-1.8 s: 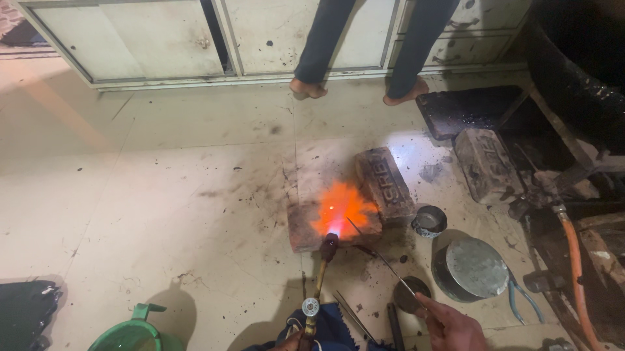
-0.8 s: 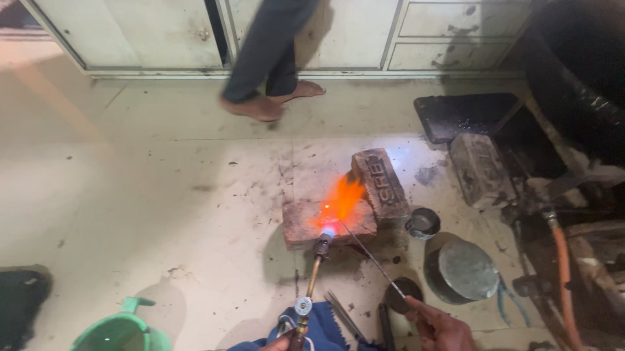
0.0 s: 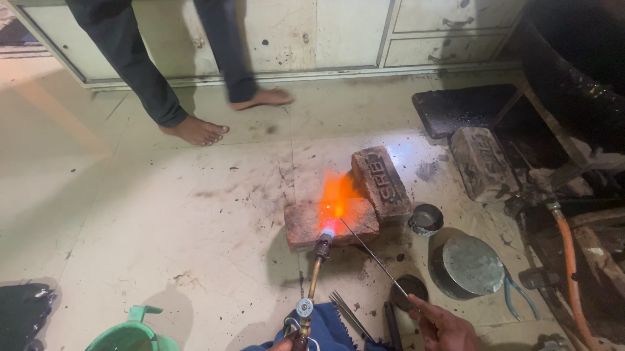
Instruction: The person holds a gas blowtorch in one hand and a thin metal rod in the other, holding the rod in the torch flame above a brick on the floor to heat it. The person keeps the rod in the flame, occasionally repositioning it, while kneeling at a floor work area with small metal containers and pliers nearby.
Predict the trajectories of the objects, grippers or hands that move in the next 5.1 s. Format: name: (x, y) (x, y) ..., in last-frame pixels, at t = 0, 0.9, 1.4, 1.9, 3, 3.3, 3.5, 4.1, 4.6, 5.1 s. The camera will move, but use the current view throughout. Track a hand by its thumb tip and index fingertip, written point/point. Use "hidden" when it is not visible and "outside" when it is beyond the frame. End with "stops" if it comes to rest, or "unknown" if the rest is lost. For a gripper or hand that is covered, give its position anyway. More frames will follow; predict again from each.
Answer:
thin metal rod: (376, 258) (376, 258) (377, 259) (349, 265) (359, 271) (358, 254) (366, 256) (371, 266) stops
left hand: (325, 306)/(335, 312) (325, 311)/(326, 323) (323, 329)/(334, 319) (320, 311)/(322, 319) (310, 343)/(318, 325) (307, 337)/(311, 319) (309, 345)/(312, 320) (310, 341)/(311, 320) (311, 342)/(310, 325) (309, 345)/(309, 326)
right hand: (427, 324)/(417, 296) (430, 326)/(417, 295) (422, 320)/(418, 298) (393, 323)/(389, 304) (406, 331)/(396, 307) (409, 323)/(400, 300) (419, 328)/(407, 300) (415, 331)/(411, 310) (419, 326)/(412, 302) (413, 327)/(409, 305)

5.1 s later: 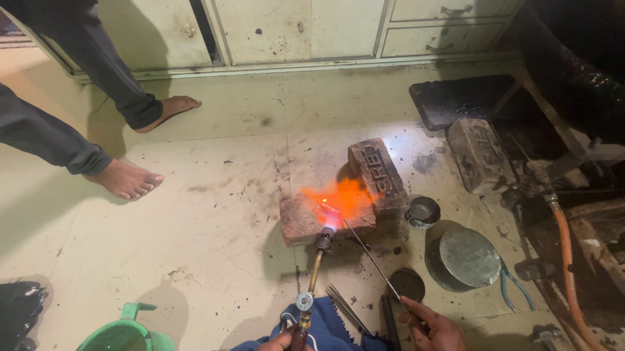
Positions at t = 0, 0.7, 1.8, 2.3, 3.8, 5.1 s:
left hand: (306, 338)/(306, 319) (306, 341)/(310, 315) (305, 346)/(305, 320) (305, 345)/(305, 323) (328, 311)/(332, 300) (337, 307)/(341, 310)
right hand: (409, 319)/(405, 297) (411, 318)/(408, 296) (413, 318)/(409, 297) (416, 323)/(407, 299) (402, 305)/(393, 283) (427, 319)/(417, 299)

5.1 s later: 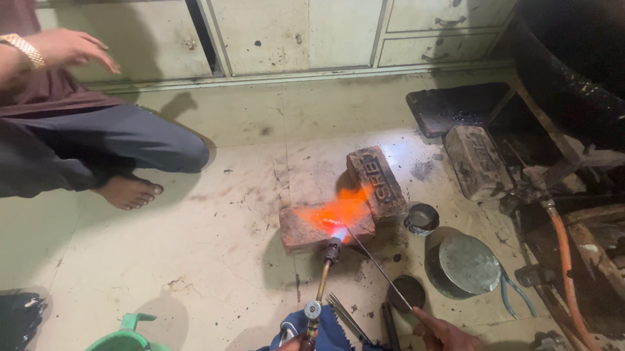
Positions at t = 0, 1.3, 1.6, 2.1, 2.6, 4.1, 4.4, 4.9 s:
left hand: (337, 315)/(342, 318) (333, 308)/(328, 323) (332, 307)/(328, 321) (313, 337)/(321, 316) (306, 345)/(310, 328) outside/(311, 338) stops
right hand: (428, 327)/(418, 306) (419, 323)/(414, 303) (418, 322)/(414, 302) (420, 326)/(415, 300) (423, 330)/(416, 308) (433, 343)/(421, 315) (434, 350)/(422, 314) (432, 342)/(423, 315)

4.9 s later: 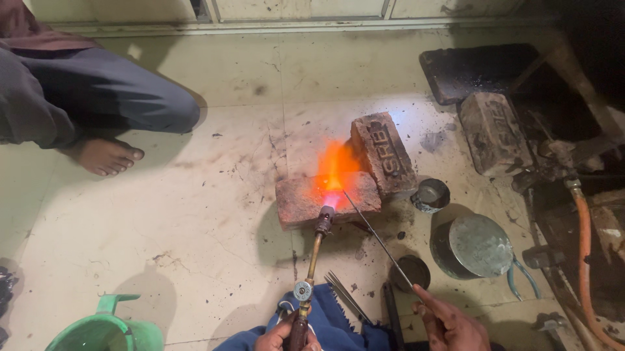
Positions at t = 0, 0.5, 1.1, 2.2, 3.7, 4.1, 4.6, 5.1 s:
brass gas blowtorch: (311, 265) (315, 265) (315, 264) (318, 254) (313, 256) stops
thin metal rod: (379, 240) (379, 241) (382, 237) (365, 249) (364, 254) (341, 252) (337, 251) (358, 237)
left hand: (313, 340)/(307, 307) (315, 341)/(308, 311) (315, 338)/(308, 306) (314, 310)/(317, 292) (300, 307)/(302, 296) (294, 303)/(298, 294) (295, 309)/(301, 307) (298, 316)/(301, 301)
right hand: (427, 316)/(420, 290) (425, 314)/(420, 289) (423, 309)/(422, 286) (303, 306)/(304, 277) (364, 305)/(373, 289) (356, 306)/(357, 284) (352, 302)/(355, 281) (376, 303)/(379, 283)

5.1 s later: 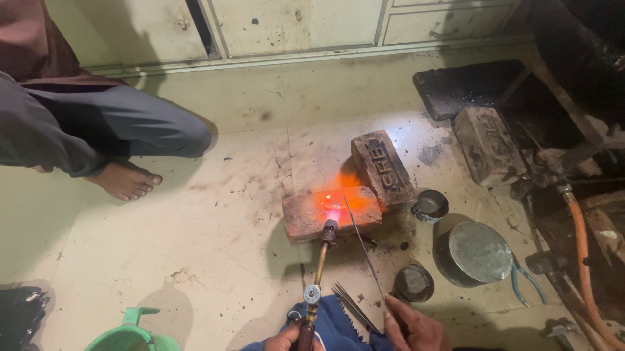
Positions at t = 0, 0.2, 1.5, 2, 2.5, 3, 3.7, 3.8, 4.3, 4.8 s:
left hand: (310, 333)/(312, 317) (315, 336)/(314, 315) (312, 339)/(313, 318) (316, 344)/(314, 314) (314, 345)/(312, 317) (317, 348)/(313, 318) (319, 348)/(313, 319) (319, 350)/(313, 321) (318, 350)/(311, 319) outside

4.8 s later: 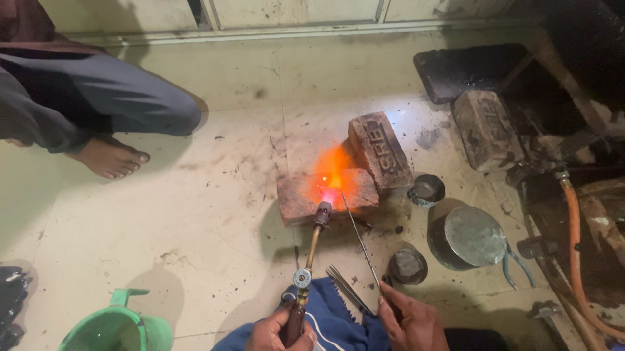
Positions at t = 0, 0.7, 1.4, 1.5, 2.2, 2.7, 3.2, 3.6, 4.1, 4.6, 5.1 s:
left hand: (308, 337)/(304, 337) (311, 324)/(309, 310) (309, 327)/(304, 299) (309, 328)/(304, 299) (312, 330)/(309, 299) (308, 328)/(306, 313) (309, 329)/(305, 304) (309, 328)/(305, 319) (309, 328)/(306, 310) (311, 329)/(309, 307) (310, 330)/(308, 315)
right hand: (384, 303)/(385, 285) (382, 294)/(385, 279) (376, 296)/(376, 274) (378, 299)/(379, 278) (386, 296)/(388, 281) (383, 294)/(385, 280) (383, 292)/(386, 278) (382, 294)/(384, 279) (381, 296)/(384, 278) (379, 297)/(379, 275) (377, 295)/(375, 272)

